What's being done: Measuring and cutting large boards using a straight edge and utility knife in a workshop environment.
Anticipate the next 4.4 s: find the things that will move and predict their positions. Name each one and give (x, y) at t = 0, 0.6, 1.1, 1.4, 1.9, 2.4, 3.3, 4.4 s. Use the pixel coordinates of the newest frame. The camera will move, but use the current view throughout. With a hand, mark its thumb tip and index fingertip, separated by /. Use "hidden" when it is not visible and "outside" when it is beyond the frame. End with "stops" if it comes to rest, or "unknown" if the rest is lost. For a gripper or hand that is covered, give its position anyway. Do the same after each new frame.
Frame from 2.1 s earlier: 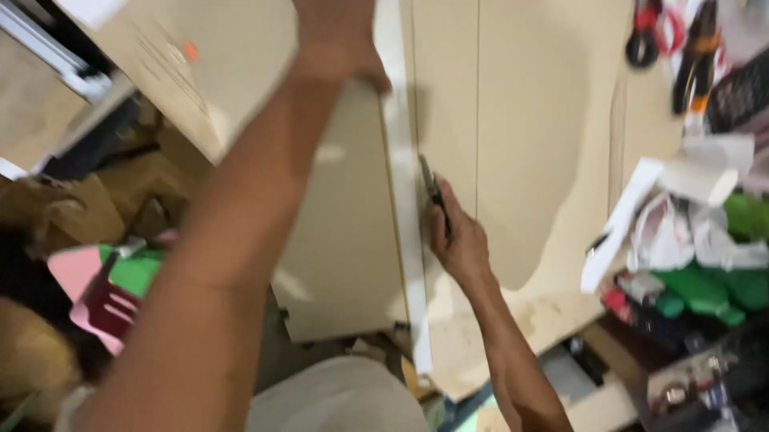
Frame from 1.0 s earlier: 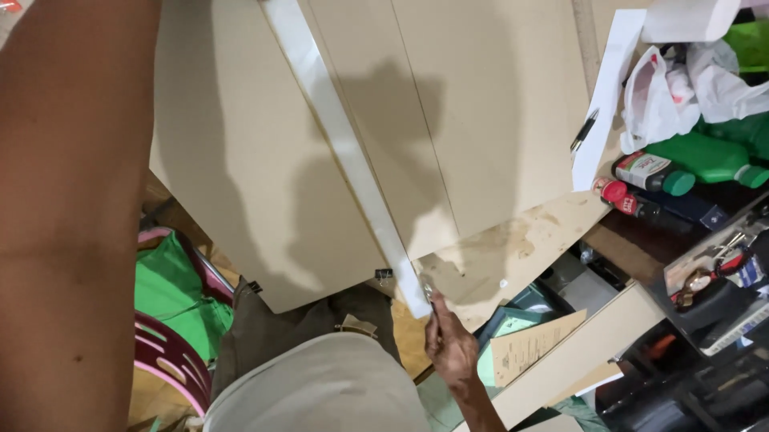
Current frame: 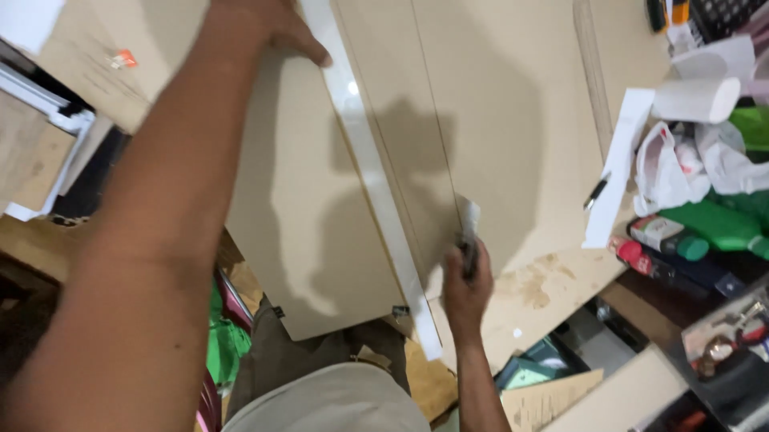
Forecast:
black utility knife: (469, 238) (420, 137) outside outside outside outside (349, 60) (396, 191)
left hand: (327, 68)/(293, 34) (324, 63)/outside (324, 57)/outside (318, 52)/outside (318, 52)/outside (311, 49)/outside (335, 114)/(316, 28) (363, 215)/(363, 149)
right hand: (454, 251)/(461, 239) (405, 154)/(425, 142) outside outside outside outside (361, 98)/(359, 52) (406, 224)/(404, 187)

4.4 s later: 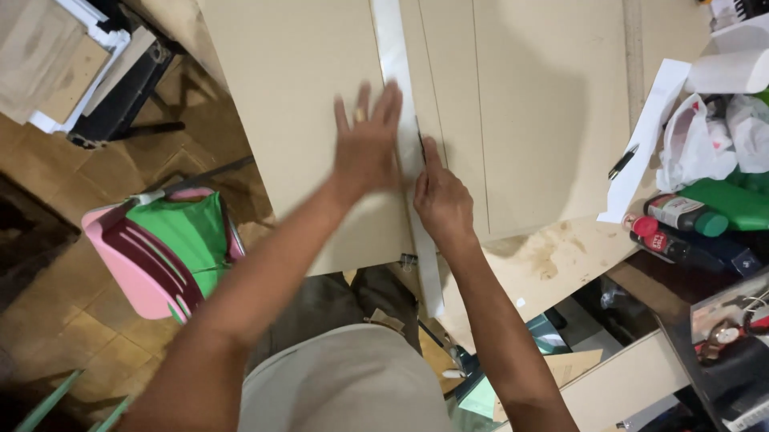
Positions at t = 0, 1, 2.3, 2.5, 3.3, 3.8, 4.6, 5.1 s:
black utility knife: (421, 142) (438, 272) (449, 193) (462, 94) (502, 318) (497, 334) (494, 337) (500, 317)
left hand: (386, 162)/(396, 90) (414, 221)/(402, 125) (393, 111)/(381, 34) (385, 46)/outside (394, 53)/outside (357, 40)/(304, 8) (356, 33)/outside (354, 5)/outside
right hand: (426, 175)/(429, 138) (442, 301)/(444, 271) (447, 211)/(459, 184) (459, 126)/(475, 96) (497, 319)/(487, 324) (491, 333)/(484, 340) (489, 339)/(488, 331) (495, 321)/(506, 311)

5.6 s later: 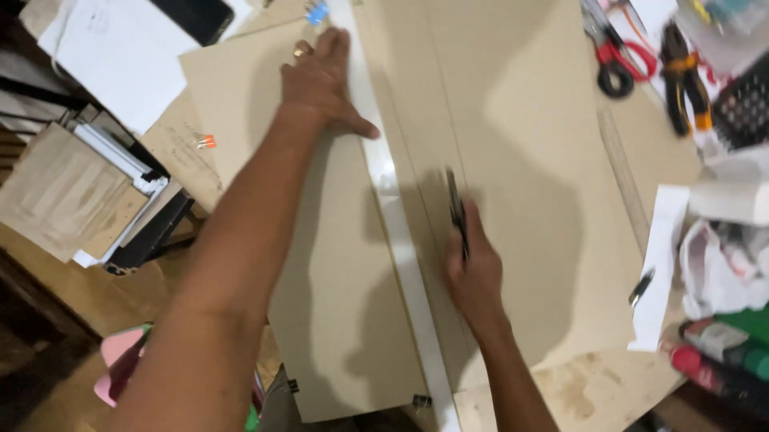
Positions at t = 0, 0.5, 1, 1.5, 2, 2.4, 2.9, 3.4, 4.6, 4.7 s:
black utility knife: (457, 211) (364, 35) (359, 28) (352, 26) (368, 74) (392, 161) (396, 177) (416, 243) (455, 405) (457, 416)
left hand: (377, 139)/(341, 31) (366, 126)/(340, 28) (352, 130)/(337, 26) (368, 144)/(340, 28) (366, 138)/(339, 27) (372, 146)/(347, 36) (390, 271)/(378, 178) (399, 275)/(375, 178) (419, 355)/(396, 254) (419, 355)/(397, 256)
right hand: (454, 237)/(470, 203) (373, 65)/(374, 25) (366, 59)/(366, 24) (362, 48)/(355, 32) (378, 98)/(376, 67) (397, 184)/(400, 155) (402, 201)/(403, 169) (421, 268)/(421, 233) outside/(460, 400) outside/(465, 410)

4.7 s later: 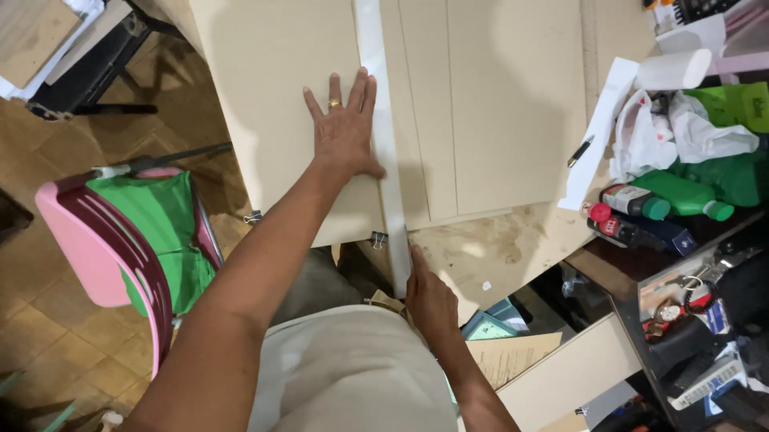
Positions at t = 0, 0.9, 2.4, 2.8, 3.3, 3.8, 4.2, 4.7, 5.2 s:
black utility knife: (408, 250) (420, 218) outside outside outside outside outside outside outside
left hand: (383, 181)/(372, 78) (375, 100)/(363, 19) outside outside outside outside outside outside outside
right hand: (414, 277)/(416, 246) (422, 241)/(429, 209) outside outside outside outside outside outside outside

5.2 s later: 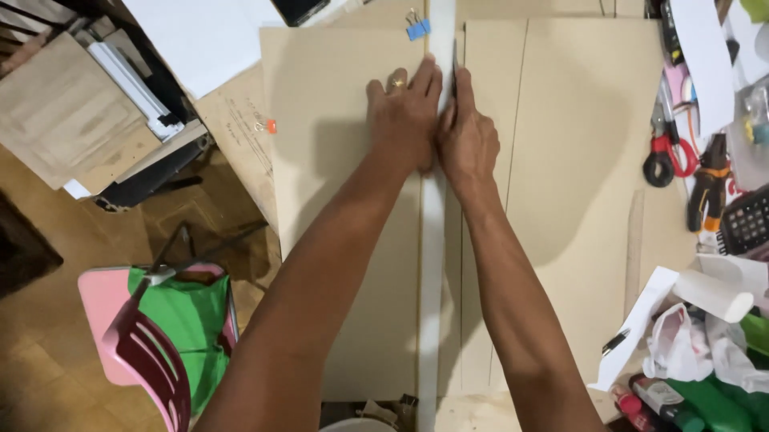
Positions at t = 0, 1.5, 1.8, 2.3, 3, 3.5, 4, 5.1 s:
black utility knife: (455, 70) (454, 105) (451, 167) (450, 203) (439, 341) (431, 412) (428, 415) outside
tan board piece with lengthwise lines: (536, 198) (536, 198) (536, 198) (536, 198) (536, 198) (536, 198) (536, 198) (518, 252)
left hand: (421, 163)/(435, 70) (425, 176)/(434, 71) (432, 180)/(437, 69) (405, 273)/(432, 207) (425, 318)/(430, 233) (427, 331)/(432, 239) (430, 330)/(432, 239) (433, 336)/(434, 241)
right hand: (452, 101)/(458, 73) (461, 134)/(461, 96) (458, 206)/(458, 163) (454, 234)/(457, 200) (440, 376)/(447, 342) outside/(441, 414) outside/(438, 414) (490, 388)/(481, 395)

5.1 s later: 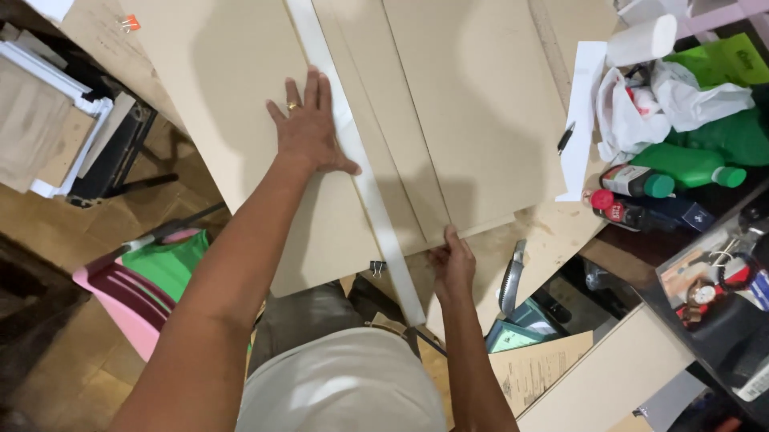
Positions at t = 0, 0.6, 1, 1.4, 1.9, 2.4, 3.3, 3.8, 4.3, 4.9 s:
black utility knife: (512, 280) (522, 276) (392, 157) (351, 137) (382, 215) (406, 273) (409, 284) (466, 246) (470, 237) (471, 244)
tan board piece with lengthwise lines: (435, 84) (426, 76) (426, 76) (426, 76) (426, 76) (426, 76) (426, 76) (426, 76) (429, 80) (432, 68)
left hand: (359, 175)/(321, 75) (354, 173)/(317, 75) (348, 174)/(329, 74) (350, 174)/(337, 74) (351, 173)/(341, 75) (350, 171)/(338, 77) (350, 172)/(338, 75) (348, 174)/(335, 74) (349, 172)/(322, 69) (404, 127)/(389, 124)
right hand: (450, 226)/(447, 239) (523, 290)/(535, 278) (399, 174)/(408, 155) (371, 167)/(367, 136) (395, 241)/(389, 206) (415, 302)/(411, 270) (409, 310)/(415, 281) (450, 257)/(448, 262) (475, 216)/(465, 229) (464, 214)/(461, 226)

